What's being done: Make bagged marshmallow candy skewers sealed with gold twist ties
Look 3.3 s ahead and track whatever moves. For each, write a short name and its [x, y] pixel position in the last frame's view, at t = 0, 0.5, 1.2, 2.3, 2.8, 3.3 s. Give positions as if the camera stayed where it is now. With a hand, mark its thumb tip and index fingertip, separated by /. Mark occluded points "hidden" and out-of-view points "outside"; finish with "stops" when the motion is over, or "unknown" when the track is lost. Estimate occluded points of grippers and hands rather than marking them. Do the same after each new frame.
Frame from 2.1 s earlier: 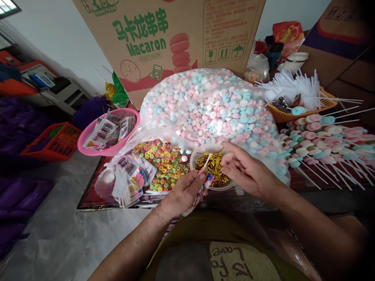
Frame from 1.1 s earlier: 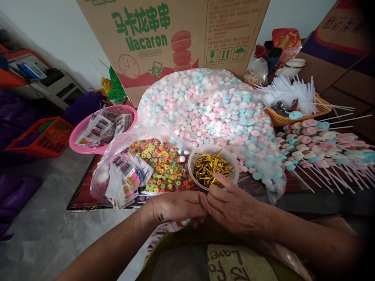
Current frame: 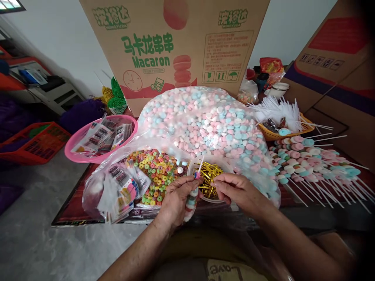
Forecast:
bagged marshmallow skewer: [192, 197] [194, 206] [185, 210] [180, 178] hidden hidden
gold twist tie: [206, 185] [194, 187] [192, 186] hidden hidden hidden
left hand: [200, 180]/[200, 181] [199, 191]/[199, 205] [192, 185]/[187, 190] [185, 199]/[189, 190] [228, 214]/[222, 202] [128, 183]/[126, 176]
right hand: [217, 179]/[222, 194] [197, 190]/[208, 202] [196, 187]/[207, 199] [189, 203]/[200, 215] unknown

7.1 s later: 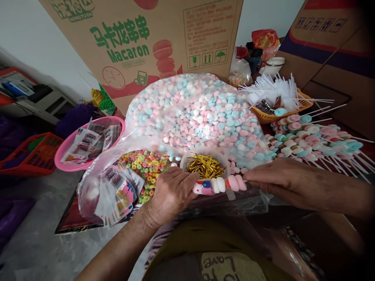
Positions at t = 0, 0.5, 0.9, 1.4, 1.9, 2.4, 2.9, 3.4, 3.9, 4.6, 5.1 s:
marshmallow skewer: [221, 183] [218, 188] [209, 187] [211, 186] [208, 183] [208, 190] [206, 195] [202, 186] [195, 186] [191, 207] [191, 212]
clear printed candy bag: [203, 187] [203, 196] [199, 188] [204, 187] [190, 183] [196, 190] [205, 196] [205, 186] [199, 184] [194, 202] [191, 212]
left hand: [202, 189]/[200, 179] [218, 222]/[208, 204] [210, 205]/[204, 184] [210, 194]/[209, 158] [188, 188]/[186, 185] [204, 201]/[193, 190] [225, 218]/[217, 202] [191, 184]/[188, 181] [198, 191]/[192, 183] [201, 189]/[199, 202] [202, 196]/[204, 205]

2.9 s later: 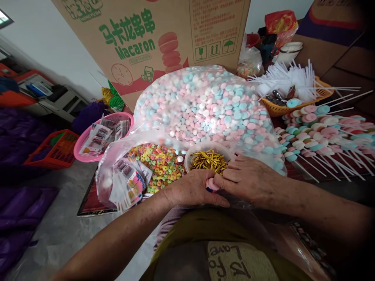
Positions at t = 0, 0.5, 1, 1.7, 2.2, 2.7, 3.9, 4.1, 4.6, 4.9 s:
marshmallow skewer: [211, 185] [207, 176] [200, 176] [196, 195] [196, 200] [185, 225] [180, 192] [185, 187] [188, 180] [193, 190]
clear printed candy bag: [210, 186] [210, 176] [205, 175] [199, 190] [196, 200] [185, 225] [180, 192] [185, 187] [188, 180] [193, 190]
gold twist tie: hidden hidden hidden hidden hidden hidden [207, 148] [208, 158] [213, 163] [193, 172]
left hand: [229, 206]/[221, 191] [196, 175]/[193, 172] [203, 181]/[198, 174] [205, 178]/[204, 191] [207, 185]/[209, 194] [209, 211]/[203, 222] [185, 174]/[187, 175] [194, 170]/[194, 168] [199, 165]/[199, 169] [197, 175]/[200, 186]
right hand: [223, 183]/[219, 183] [236, 177]/[234, 185] [227, 171]/[229, 178] [217, 164]/[208, 157] [200, 174]/[203, 178] [211, 204]/[208, 204] [215, 150]/[216, 154] [212, 162]/[211, 161] [213, 166]/[213, 170] [198, 174]/[206, 181]

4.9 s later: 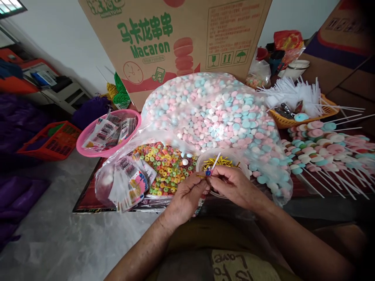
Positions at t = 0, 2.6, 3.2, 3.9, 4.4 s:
clear printed candy bag: hidden hidden [200, 183] [236, 169] [222, 166]
left hand: [208, 180]/[209, 192] [131, 174]/[132, 174] [189, 177]/[186, 173] [228, 176]/[226, 182] [207, 174]/[214, 173]

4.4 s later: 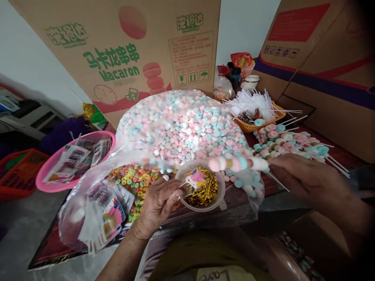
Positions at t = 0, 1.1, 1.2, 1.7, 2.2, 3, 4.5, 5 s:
marshmallow skewer: hidden [215, 193] [209, 198] [193, 199] [197, 217] [181, 226] [126, 246] [128, 243]
clear printed candy bag: [193, 180] [201, 200] [201, 201] [195, 199] [199, 212] [181, 226] [126, 246] [128, 243]

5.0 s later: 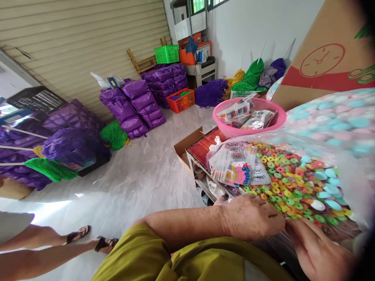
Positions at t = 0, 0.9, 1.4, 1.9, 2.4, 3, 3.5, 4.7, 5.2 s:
marshmallow skewer: [254, 208] [252, 205] [282, 216] [290, 233] [304, 251] [316, 225] [251, 182] outside hidden
clear printed candy bag: [254, 208] [252, 205] [282, 216] [290, 233] [304, 251] [316, 225] [250, 178] outside hidden
left hand: [277, 229]/[275, 235] [258, 202]/[258, 202] [297, 213]/[295, 221] [310, 219]/[301, 228] [345, 239]/[319, 232] [337, 228]/[336, 227] [218, 132]/[253, 139] unknown

